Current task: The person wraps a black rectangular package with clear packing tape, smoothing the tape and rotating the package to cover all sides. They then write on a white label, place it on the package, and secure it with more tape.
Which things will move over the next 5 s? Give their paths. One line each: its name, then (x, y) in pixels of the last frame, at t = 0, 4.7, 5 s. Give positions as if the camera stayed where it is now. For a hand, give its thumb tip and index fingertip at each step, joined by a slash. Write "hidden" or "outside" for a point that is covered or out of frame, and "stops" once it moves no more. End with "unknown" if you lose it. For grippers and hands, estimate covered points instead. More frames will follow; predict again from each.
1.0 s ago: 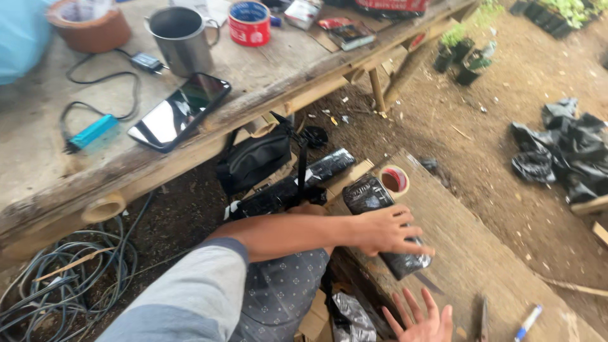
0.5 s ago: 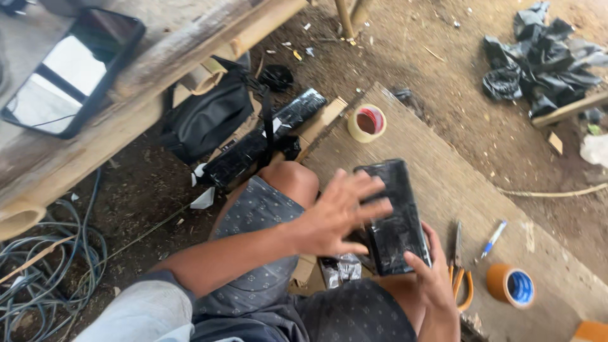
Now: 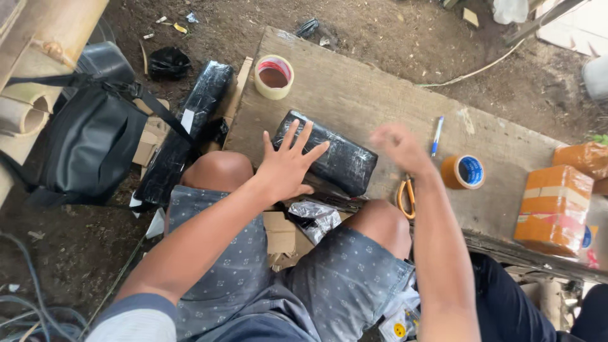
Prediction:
blue and white ballpoint pen: (437, 136) (431, 171) (410, 172)
right hand: (377, 142)/(378, 124) (419, 165)/(413, 148) (445, 187)/(404, 165)

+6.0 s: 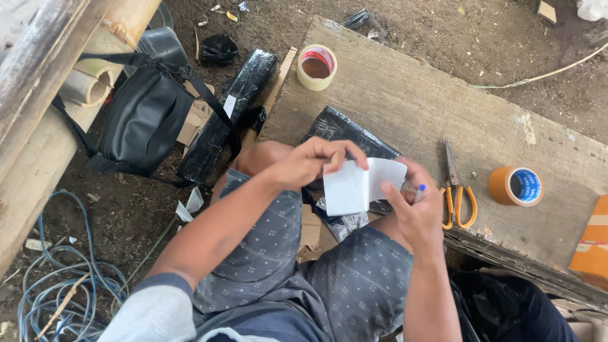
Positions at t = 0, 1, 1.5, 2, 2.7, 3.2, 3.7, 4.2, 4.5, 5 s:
black plastic-wrapped box package: (350, 143) (342, 155) (339, 142) (347, 155) (352, 161) stops
blue and white ballpoint pen: (419, 194) (428, 178) (384, 143) (403, 137) (391, 141) (392, 139) (392, 137) (394, 135) (399, 132) (391, 136)
white paper sheet: (364, 183) (389, 156) (373, 125) (392, 160) (394, 158) (394, 158) (394, 158) (394, 158) (394, 158) (380, 166)
left hand: (330, 171)/(324, 168) (363, 195)/(373, 157) (359, 203)/(370, 184) (347, 197)/(361, 161) (339, 195)/(361, 162) (330, 189)/(362, 162) (327, 185)/(362, 161) (327, 184)/(361, 162) (326, 184)/(360, 161) (331, 191)/(357, 157)
right hand: (391, 185)/(402, 174) (418, 173)/(417, 163) (385, 140)/(377, 131) (376, 142)/(382, 140) (363, 145)/(369, 152) (366, 141)/(370, 149) (365, 139)/(373, 148) (367, 138)/(374, 147) (371, 133)/(379, 143) (364, 133)/(368, 144)

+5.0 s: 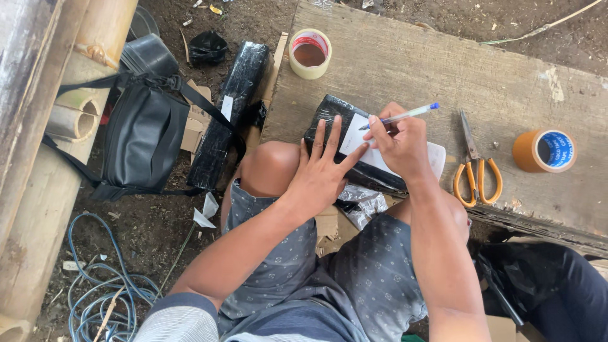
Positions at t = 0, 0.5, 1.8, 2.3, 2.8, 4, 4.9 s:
blue and white ballpoint pen: (400, 117) (394, 116) (554, 120) (425, 114) stops
white paper sheet: (391, 151) (391, 150) (391, 151) (387, 144) (385, 142) (427, 142) (474, 150)
orange-handled scissors: (475, 161) (475, 161) (475, 161) (469, 162) (484, 168) (379, 187) (429, 172)
left hand: (343, 182)/(366, 144) (342, 181)/(365, 146) (348, 181)/(362, 150) (362, 166)/(359, 140) (337, 127)/(335, 126) (370, 130)/(372, 133) (423, 128)/(421, 133)
right hand: (370, 118)/(376, 129) (367, 119)/(371, 128) (517, 116)/(516, 118) (459, 153)/(473, 147) (473, 185)/(488, 172) (377, 188)/(354, 196) (426, 170)/(397, 189)

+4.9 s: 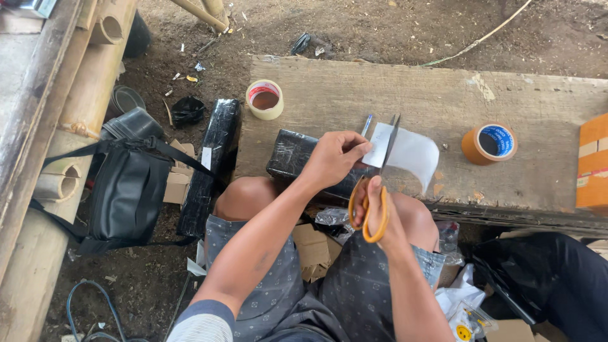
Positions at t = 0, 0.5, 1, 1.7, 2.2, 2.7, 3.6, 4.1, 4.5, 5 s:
small white label strip: (378, 145) (313, 169) (314, 159) stops
orange-handled scissors: (378, 181) (445, 160) (419, 173) (442, 172) stops
clear packing tape roll: (265, 100) (265, 100) (265, 100) (258, 87) (343, 184) (333, 213) (331, 228) (328, 231) (339, 237) (338, 231)
left hand: (368, 144)/(369, 149) (309, 165)/(307, 163) (310, 155)/(309, 155) (264, 111)/(264, 111) (314, 217)/(310, 208) (311, 225)/(302, 176) (312, 245)/(320, 200) (316, 249)/(321, 214) (335, 235)/(329, 197) (333, 230)/(327, 200)
right hand: (377, 180)/(361, 202) (432, 161)/(434, 177) (417, 170)/(422, 189) (430, 178)/(453, 189) (352, 207)/(365, 172) (346, 238)/(353, 200) (341, 255)/(339, 214) (332, 248)/(333, 214) (346, 263)/(343, 213) (336, 251)/(344, 224)

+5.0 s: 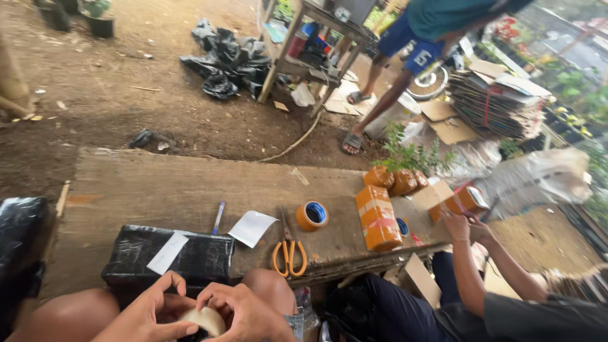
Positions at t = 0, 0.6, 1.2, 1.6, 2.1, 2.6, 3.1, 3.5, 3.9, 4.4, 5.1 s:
clear packing tape roll: (202, 325) outside (190, 338) (188, 333) (193, 332) (193, 332) (193, 333) (191, 331) (191, 329) (190, 330) (195, 323)
left hand: (195, 328)/(185, 296) (188, 331)/(177, 302) (189, 332)/(175, 303) (189, 323)/(169, 298) stops
right hand: outside/(208, 315) outside/(200, 312) outside/(200, 308) outside/(199, 307) outside/(200, 305) outside/(202, 304) outside/(203, 304) outside/(201, 303) outside/(201, 301) outside/(203, 302) outside/(207, 300)

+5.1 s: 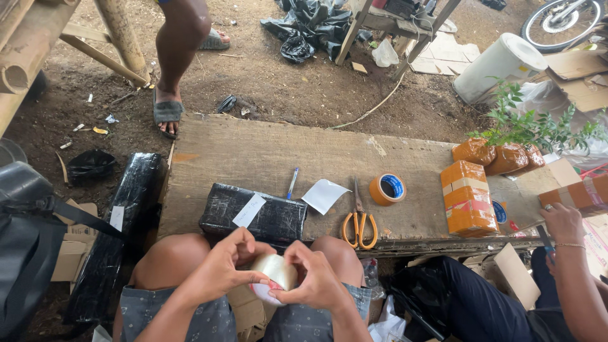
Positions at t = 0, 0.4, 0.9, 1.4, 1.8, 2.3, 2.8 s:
clear packing tape roll: (274, 278) (293, 259) (292, 256) (286, 268) (293, 259) (289, 264) (289, 249)
left hand: (267, 281)/(252, 253) (278, 284)/(289, 239) (269, 266)/(275, 254) (269, 268)/(270, 257) (271, 269)/(279, 250) (265, 273)/(271, 262) (266, 278)/(267, 267)
right hand: (272, 298)/(284, 259) (276, 296)/(291, 278) (268, 290)/(283, 274) (268, 308)/(285, 282) (273, 284)/(290, 277) (270, 291)/(284, 282) (275, 268)/(283, 260)

